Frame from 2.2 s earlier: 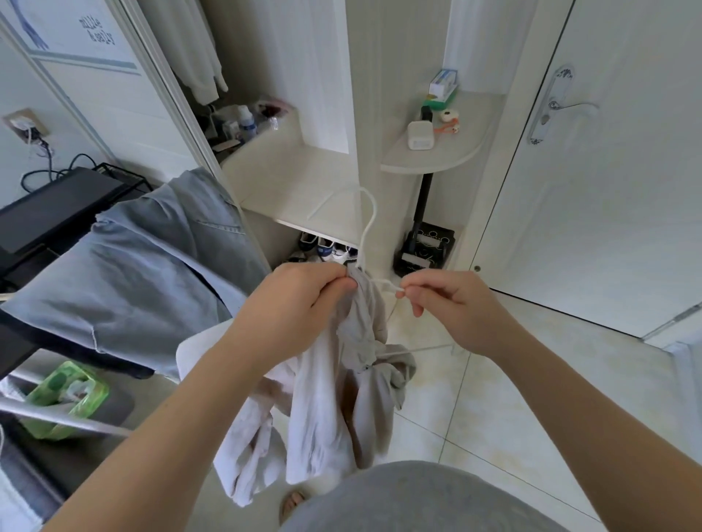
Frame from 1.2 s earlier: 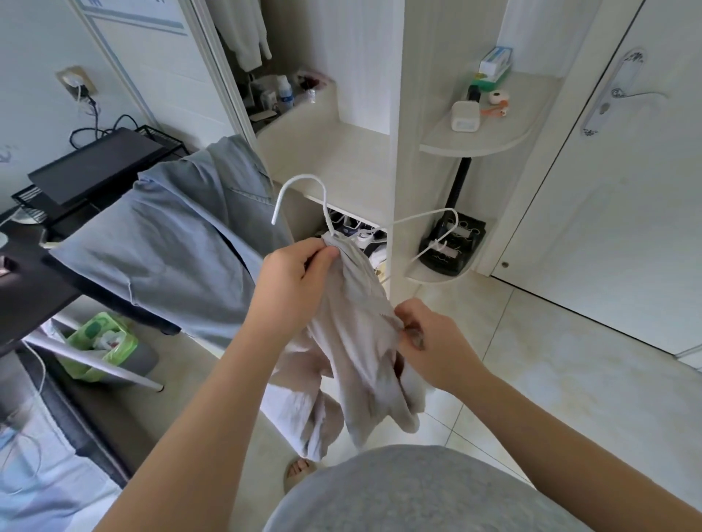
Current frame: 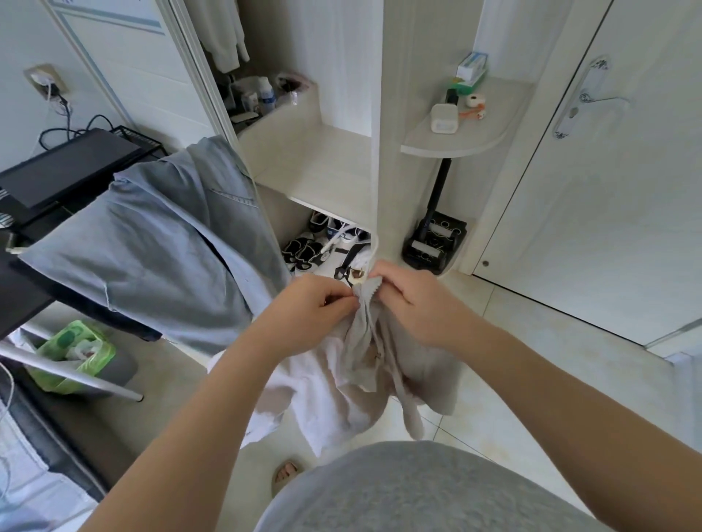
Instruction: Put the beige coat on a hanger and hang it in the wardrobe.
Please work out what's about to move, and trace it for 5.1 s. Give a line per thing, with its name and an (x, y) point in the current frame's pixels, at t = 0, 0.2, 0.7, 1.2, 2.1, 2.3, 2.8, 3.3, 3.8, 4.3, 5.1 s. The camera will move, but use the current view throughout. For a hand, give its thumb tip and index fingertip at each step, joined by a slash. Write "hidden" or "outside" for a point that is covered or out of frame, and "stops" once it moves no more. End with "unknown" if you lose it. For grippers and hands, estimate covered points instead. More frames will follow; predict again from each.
beige zip-up coat: (351, 373) (366, 357) (373, 353) (372, 344) (374, 358) (376, 365) (357, 360) (346, 359) (346, 346) (360, 332) (354, 344)
white clothes hanger: (366, 276) (388, 278) (395, 262) (408, 267) (388, 275) (387, 273) (332, 254) (336, 256) (321, 255) (337, 255) (376, 286)
left hand: (355, 299)/(349, 319) (331, 294)/(339, 300) (300, 273)/(303, 285) (226, 257)/(235, 265) (269, 265)/(279, 286) (305, 282)/(306, 300) (273, 266)/(274, 286) (278, 268)/(278, 287) (265, 268)/(271, 290) (281, 266)/(281, 287) (264, 219)/(275, 234)
right hand: (376, 283)/(371, 295) (395, 291)/(388, 284) (379, 265)/(393, 273) (399, 263)/(406, 287) (373, 275)/(378, 294) (369, 276)/(375, 293) (419, 296)/(412, 277) (418, 273)/(420, 287) (423, 289)/(427, 293) (463, 239)/(458, 243) (380, 302)/(403, 317)

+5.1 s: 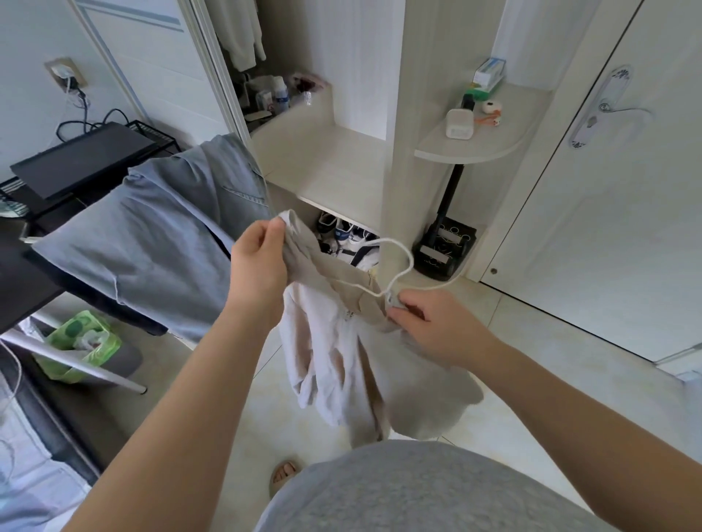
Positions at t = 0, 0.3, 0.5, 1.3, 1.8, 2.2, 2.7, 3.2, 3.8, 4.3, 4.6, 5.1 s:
beige zip-up coat: (362, 351) (375, 363) (385, 352) (398, 352) (395, 367) (403, 360) (398, 344) (397, 368) (387, 365) (386, 359) (397, 353) (368, 315)
white clothes hanger: (386, 293) (395, 277) (417, 274) (454, 282) (425, 295) (441, 274) (459, 277) (429, 284) (426, 273) (419, 273) (419, 262) (368, 227)
left hand: (277, 220)/(287, 236) (320, 252)/(331, 267) (292, 276)/(290, 241) (285, 268)/(286, 251) (332, 270)/(342, 267) (344, 286)/(354, 274) (262, 257)/(271, 255) (347, 275)/(363, 277) (345, 279)/(334, 286) (339, 273)/(343, 275) (342, 264)/(345, 265) (307, 232)/(307, 231)
right hand: (389, 309)/(413, 325) (400, 293)/(425, 311) (408, 285)/(430, 305) (443, 282)/(462, 305) (415, 297)/(407, 301) (431, 273)/(425, 281) (451, 274)/(447, 286) (417, 283)/(415, 297) (412, 271)/(410, 285) (405, 273)/(401, 282) (404, 268)/(403, 264) (394, 248)/(388, 255)

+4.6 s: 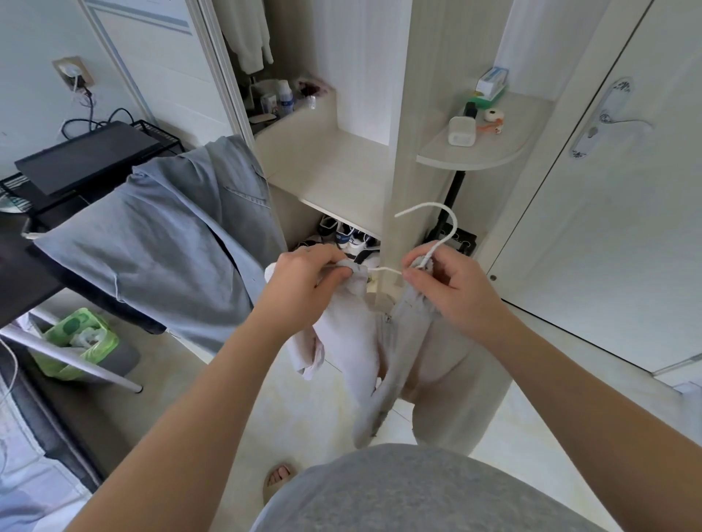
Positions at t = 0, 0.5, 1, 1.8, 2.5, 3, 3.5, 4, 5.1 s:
beige zip-up coat: (395, 356) (368, 318) (306, 213) outside outside outside outside outside outside
white clothes hanger: (419, 267) (363, 223) (295, 81) outside outside outside outside outside outside
left hand: (342, 267)/(345, 267) (308, 234)/(308, 233) (274, 128)/(271, 115) outside outside outside outside outside outside
right hand: (404, 271)/(403, 268) (394, 252)/(388, 258) (362, 147)/(356, 159) outside outside outside outside outside outside

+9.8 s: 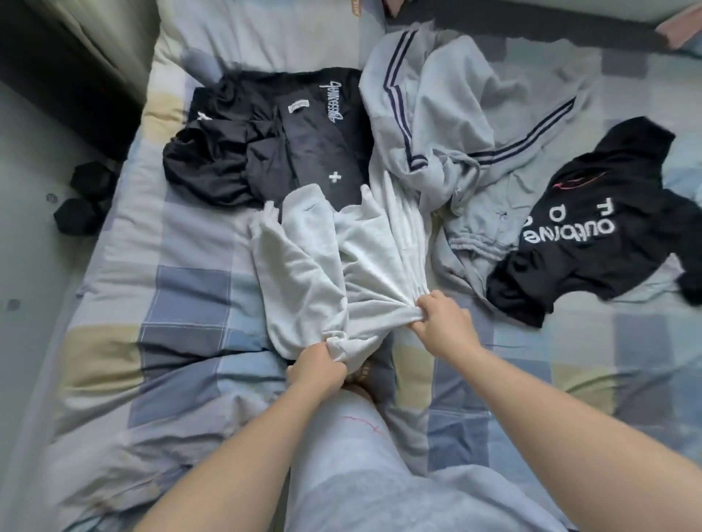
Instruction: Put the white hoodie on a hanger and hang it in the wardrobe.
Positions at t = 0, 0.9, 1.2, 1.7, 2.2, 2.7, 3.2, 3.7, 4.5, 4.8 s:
white hoodie with blue lettering: (340, 274) (361, 318) (365, 326) (393, 332) (554, 432) outside hidden hidden hidden outside
left hand: (337, 367)/(336, 355) (343, 257)/(340, 230) (343, 292)/(345, 283) (383, 365)/(377, 353) (580, 504)/(567, 482) unknown
right hand: (411, 317)/(417, 318) (385, 280)/(388, 245) (386, 293)/(381, 276) (470, 388)/(466, 365) outside unknown

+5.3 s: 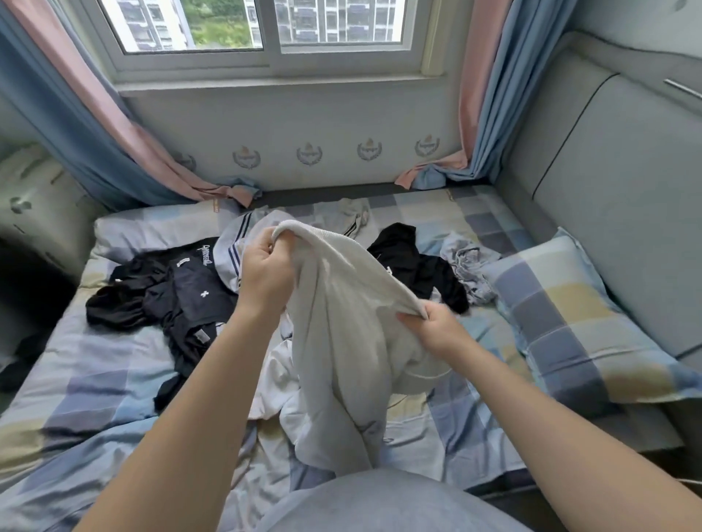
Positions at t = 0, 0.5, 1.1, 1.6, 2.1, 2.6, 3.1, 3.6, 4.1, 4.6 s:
white hoodie with blue lettering: (346, 340) (380, 359) (382, 350) (344, 366) (367, 349) (415, 361) (404, 353) (361, 371) (372, 352) (421, 389)
left hand: (286, 229)/(301, 237) (393, 361)/(385, 338) (366, 299)/(354, 332) (355, 229)/(380, 254) (306, 267)/(322, 277) (410, 355)/(400, 328) (358, 303)/(351, 331) (351, 251)/(362, 271) (328, 262)/(336, 257) (394, 392)/(375, 375)
right hand: (398, 318)/(401, 326) (402, 255)/(390, 272) (450, 258)/(450, 259) (367, 344)/(370, 320) (436, 283)/(438, 297) (435, 260)/(414, 258) (459, 257)/(475, 221) (362, 353)/(362, 332) (420, 351)/(421, 360) (428, 287)/(421, 285)

